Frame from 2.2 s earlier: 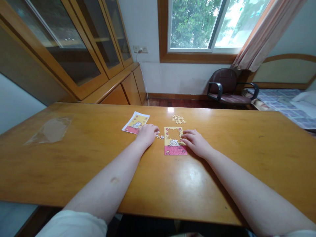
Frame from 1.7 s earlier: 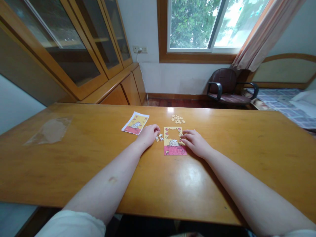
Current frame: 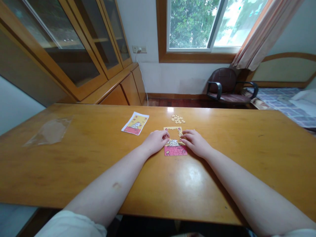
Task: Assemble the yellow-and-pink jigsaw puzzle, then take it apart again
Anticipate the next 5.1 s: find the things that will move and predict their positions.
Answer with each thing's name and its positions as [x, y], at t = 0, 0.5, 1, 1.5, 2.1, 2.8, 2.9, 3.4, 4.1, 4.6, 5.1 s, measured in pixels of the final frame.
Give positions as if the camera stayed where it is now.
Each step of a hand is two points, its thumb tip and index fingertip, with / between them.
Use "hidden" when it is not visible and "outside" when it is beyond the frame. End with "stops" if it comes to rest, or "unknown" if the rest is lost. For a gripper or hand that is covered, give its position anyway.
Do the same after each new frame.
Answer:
left hand: [168, 139]/[169, 139] [168, 143]/[168, 142] [172, 149]/[170, 140] [172, 148]/[169, 140] [172, 149]/[170, 140] [171, 149]/[170, 140] [171, 149]/[170, 140] [172, 149]/[170, 140] [172, 149]/[170, 140] [161, 133]/[162, 133] [160, 141]/[159, 137]
right hand: [181, 139]/[180, 139] [181, 140]/[180, 140] [179, 145]/[176, 140] [177, 153]/[173, 143] [180, 144]/[178, 143] [182, 140]/[180, 142] stops

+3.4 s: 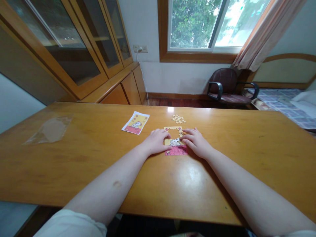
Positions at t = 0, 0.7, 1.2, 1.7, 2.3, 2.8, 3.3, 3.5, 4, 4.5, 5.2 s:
left hand: [172, 149]/[170, 140] [172, 149]/[170, 140] [161, 133]/[162, 132] [161, 141]/[160, 136] [158, 140]/[157, 136] [155, 140]/[155, 139] [162, 140]/[160, 138] [161, 140]/[161, 139] [158, 144]/[160, 144] [160, 143]/[161, 142] [166, 142]/[168, 143]

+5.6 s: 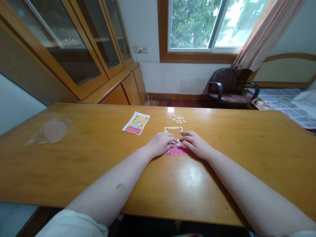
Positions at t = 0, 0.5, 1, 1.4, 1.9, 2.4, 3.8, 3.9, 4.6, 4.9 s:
left hand: [175, 145]/[177, 145] [172, 145]/[170, 146] [172, 147]/[173, 146] [172, 146]/[175, 141] [172, 146]/[176, 139] [172, 147]/[176, 139] [171, 144]/[172, 135] [166, 139]/[167, 134] [157, 140]/[156, 139] [158, 141]/[158, 141]
right hand: [182, 142]/[179, 141] [181, 146]/[179, 140] [180, 151]/[179, 138] stops

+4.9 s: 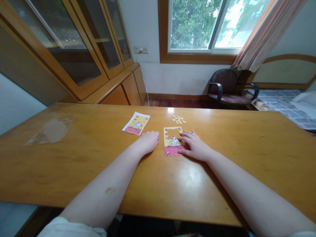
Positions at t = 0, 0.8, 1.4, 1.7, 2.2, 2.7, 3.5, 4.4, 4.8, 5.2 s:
yellow-and-white puzzle piece: [158, 141] [171, 138] [171, 138] hidden hidden hidden hidden hidden hidden hidden
left hand: [157, 142]/[157, 142] [170, 141]/[171, 138] [172, 151]/[170, 139] [172, 151]/[170, 139] [172, 151]/[170, 139] [172, 151]/[170, 140] [172, 151]/[172, 140] [173, 150]/[174, 138] [174, 150]/[176, 138] [174, 152]/[176, 140]
right hand: [178, 152]/[177, 140] [178, 152]/[177, 140] [175, 162]/[170, 144] [178, 153]/[175, 146] [179, 146]/[178, 145] [179, 146]/[180, 144] [181, 143]/[180, 144] [180, 145]/[179, 144] [180, 145]/[179, 142] [179, 145]/[178, 140]

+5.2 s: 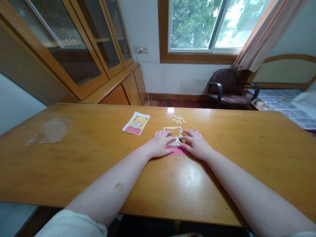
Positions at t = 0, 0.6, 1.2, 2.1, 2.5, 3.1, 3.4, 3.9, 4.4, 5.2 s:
left hand: [175, 151]/[177, 140] [175, 152]/[176, 138] [174, 151]/[177, 138] [173, 151]/[176, 138] [174, 151]/[176, 137] [172, 141]/[173, 134] stops
right hand: [180, 145]/[179, 140] [180, 144]/[179, 140] [180, 145]/[179, 139] [179, 146]/[178, 139] [180, 145]/[179, 137] [181, 133]/[181, 124] [182, 128]/[182, 126] [181, 125]/[181, 122] [183, 127]/[182, 125] [187, 124]/[187, 124]

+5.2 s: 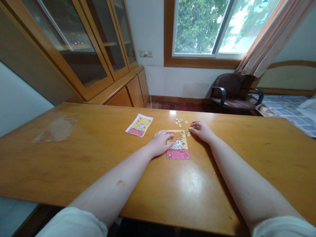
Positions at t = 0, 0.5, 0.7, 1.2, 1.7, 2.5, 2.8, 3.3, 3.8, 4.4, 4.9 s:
pile of yellow puzzle pieces: [180, 122] [180, 122] [180, 122] [180, 121] [179, 121] [179, 121] [181, 123] [190, 125] [189, 126] [184, 126] [180, 126]
right hand: [190, 128]/[190, 128] [191, 131]/[190, 131] [188, 130]/[187, 129] [184, 129]/[183, 124] [182, 123]/[182, 119] [175, 124]/[175, 117] [177, 127]/[177, 121] [187, 136]/[185, 129] [187, 131]/[190, 121] [174, 129]/[173, 122] [182, 132]/[181, 125]

